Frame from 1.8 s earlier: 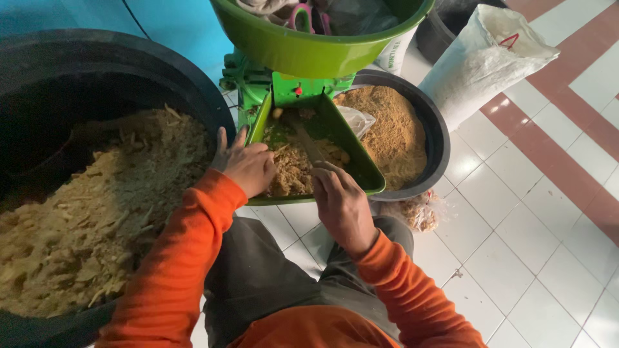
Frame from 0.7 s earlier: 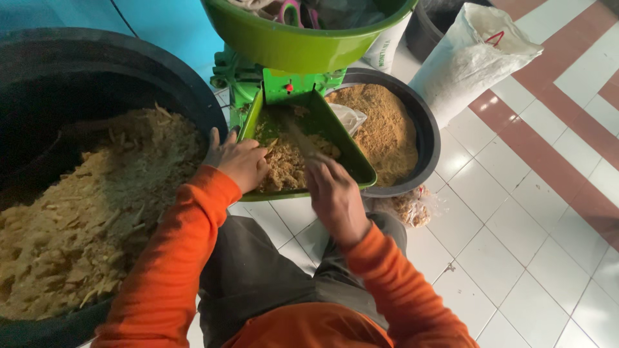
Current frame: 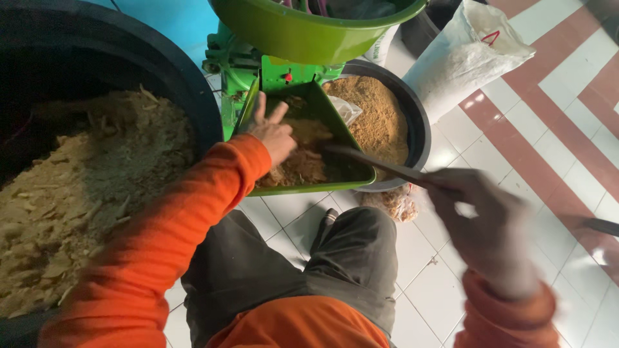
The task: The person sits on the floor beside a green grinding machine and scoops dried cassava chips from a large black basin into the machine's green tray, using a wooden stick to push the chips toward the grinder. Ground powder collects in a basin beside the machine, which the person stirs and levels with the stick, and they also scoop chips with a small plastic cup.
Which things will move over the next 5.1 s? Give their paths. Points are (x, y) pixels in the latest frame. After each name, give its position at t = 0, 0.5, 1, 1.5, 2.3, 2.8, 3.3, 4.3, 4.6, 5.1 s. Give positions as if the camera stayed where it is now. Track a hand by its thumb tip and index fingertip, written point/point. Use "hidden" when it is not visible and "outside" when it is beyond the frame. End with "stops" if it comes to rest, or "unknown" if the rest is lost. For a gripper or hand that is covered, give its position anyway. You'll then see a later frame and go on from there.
flat wooden stick: (382, 166) (337, 142) (328, 143) (347, 152) (320, 144) (317, 135) (327, 139) (322, 136) (340, 166) (310, 150)
left hand: (283, 149)/(281, 150) (272, 151)/(264, 142) (267, 149)/(260, 146) (269, 150)/(268, 140) (276, 150)/(263, 149) (273, 161)/(271, 156) (289, 146)/(271, 144) (275, 153)/(259, 153) (275, 143)/(257, 140) (264, 160)/(256, 158)
right hand: (428, 188)/(434, 175) (355, 171)/(364, 168) (341, 170)/(349, 166) (367, 185)/(373, 181) (349, 175)/(354, 167) (323, 157)/(323, 147) (341, 166)/(344, 159) (330, 162)/(332, 155) (370, 194)/(371, 187) (314, 189)/(314, 182)

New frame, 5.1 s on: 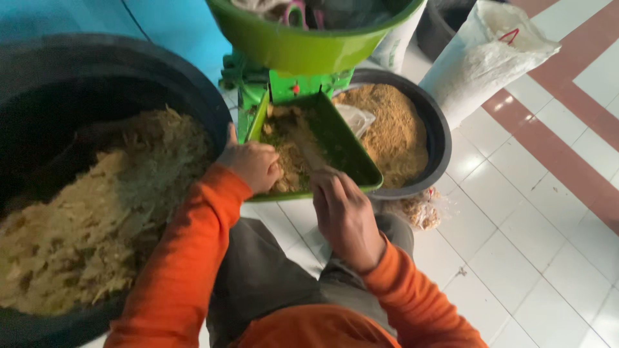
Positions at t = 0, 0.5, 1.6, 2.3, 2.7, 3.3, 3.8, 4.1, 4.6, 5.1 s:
flat wooden stick: (311, 155) (308, 161) (309, 151) (337, 136) (390, 172) (387, 150) (435, 189) (491, 194) (496, 213) (488, 209)
left hand: (275, 168)/(268, 167) (273, 162)/(267, 166) (276, 166)/(268, 169) (257, 190)/(265, 183) (275, 148)/(269, 143) (288, 171)/(287, 168) (319, 177)/(320, 172) (317, 177)/(319, 175) (322, 164)/(337, 155) (300, 128)/(304, 119)
right hand: (317, 192)/(316, 185) (318, 198)/(314, 186) (319, 181)/(316, 171) (362, 170)/(361, 160) (462, 204)/(460, 186) (454, 182)/(454, 164) (510, 218)/(506, 203) (560, 249)/(553, 236) (581, 257)/(573, 246) (580, 247)/(570, 236)

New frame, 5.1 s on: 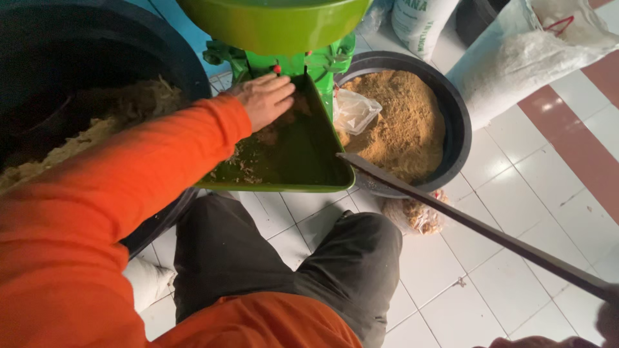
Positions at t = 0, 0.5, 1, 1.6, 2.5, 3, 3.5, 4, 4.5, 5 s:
flat wooden stick: (479, 228) (439, 209) (403, 206) (308, 138) (297, 142) (297, 146) (292, 142) (303, 150) (286, 140) (299, 160)
left hand: (284, 113)/(290, 103) (288, 147)/(254, 124) (271, 158)/(264, 130) (265, 104)/(270, 103) (271, 109)/(274, 102) (270, 110)/(273, 103) (270, 107)/(272, 100) (273, 110)/(277, 103) (271, 102)/(277, 85) (274, 106)/(282, 84)
right hand: (577, 291)/(569, 277) (570, 274)/(563, 262) (477, 255)/(479, 246) (322, 178)/(323, 168) (307, 181)/(306, 171) (303, 178)/(301, 170) (303, 181)/(303, 171) (319, 188)/(319, 180) (296, 183)/(296, 172) (312, 197)/(313, 187)

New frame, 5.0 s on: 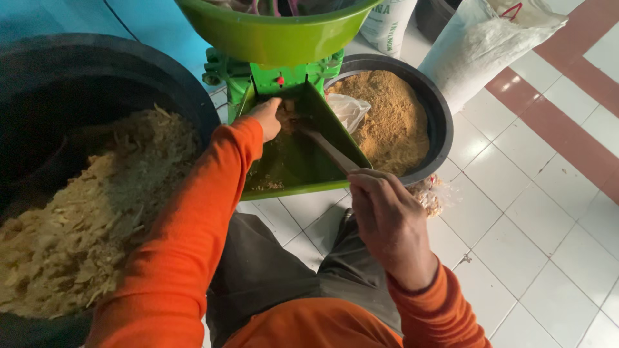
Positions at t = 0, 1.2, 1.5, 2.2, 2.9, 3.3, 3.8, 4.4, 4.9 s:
flat wooden stick: (335, 154) (318, 138) (288, 149) (298, 137) (320, 165) (317, 142) (293, 131) (306, 129) (325, 148)
left hand: (274, 117)/(278, 95) (255, 96)/(259, 82) (251, 133)/(258, 117) (267, 158)/(273, 143) (270, 159)/(277, 142) (271, 160)/(277, 145) (271, 162)/(279, 149) (271, 161)/(279, 150) (260, 145)/(260, 128)
right hand: (352, 186)/(353, 176) (327, 171)/(325, 161) (310, 184)/(307, 171) (313, 169)/(311, 157) (363, 204)/(359, 192) (340, 166)/(337, 157) (317, 163)/(314, 151) (328, 154)/(326, 141) (389, 170)/(389, 165)

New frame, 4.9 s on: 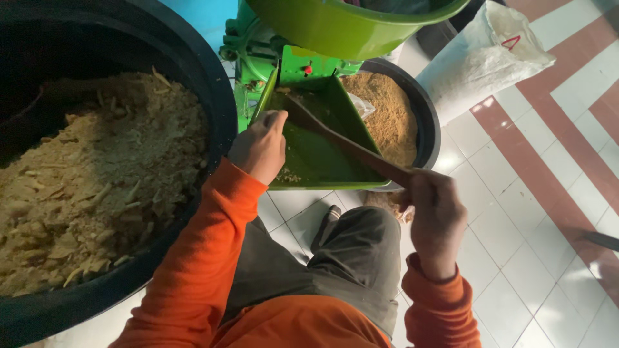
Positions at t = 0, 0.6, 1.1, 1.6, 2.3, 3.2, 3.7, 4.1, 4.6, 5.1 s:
flat wooden stick: (353, 148) (355, 149) (370, 162) (148, 37) (86, 61) (211, 133) (223, 101) (308, 48) (330, 171) (337, 140)
left hand: (283, 135)/(285, 117) (266, 112)/(268, 93) (340, 167)/(341, 141) (236, 84)/(247, 76) (210, 87)/(217, 83) (262, 130)/(273, 119) (274, 122)/(275, 107) (307, 114)/(308, 100) (315, 165)/(328, 147) (297, 161)/(296, 139)
right hand: (417, 179)/(416, 175) (427, 188)/(425, 187) (428, 188)/(445, 178) (316, 171)/(292, 180) (288, 149)/(271, 135) (292, 119)/(294, 101) (304, 112)/(300, 100) (314, 151)/(310, 122) (337, 231)/(356, 206) (347, 166)/(355, 161)

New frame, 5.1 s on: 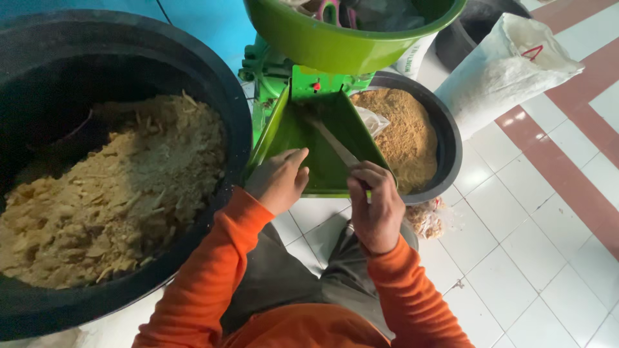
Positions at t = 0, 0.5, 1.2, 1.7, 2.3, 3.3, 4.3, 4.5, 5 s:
flat wooden stick: (339, 148) (356, 147) (366, 159) (357, 158) (347, 144) (368, 134) (340, 125) stops
left hand: (305, 171)/(305, 150) (313, 175)/(311, 153) (317, 173)/(312, 152) (315, 175)/(310, 154) (315, 175)/(310, 153) (317, 180)/(313, 164) (340, 177)/(338, 160) (345, 173)/(344, 160) (341, 197)/(347, 172)
right hand: (349, 173)/(355, 168) (370, 175)/(375, 169) (400, 199)/(403, 192) (379, 186)/(382, 179) (360, 170)/(362, 162) (443, 207)/(440, 200) (391, 169)/(385, 167) (378, 178)/(368, 175) (434, 180)/(424, 161)

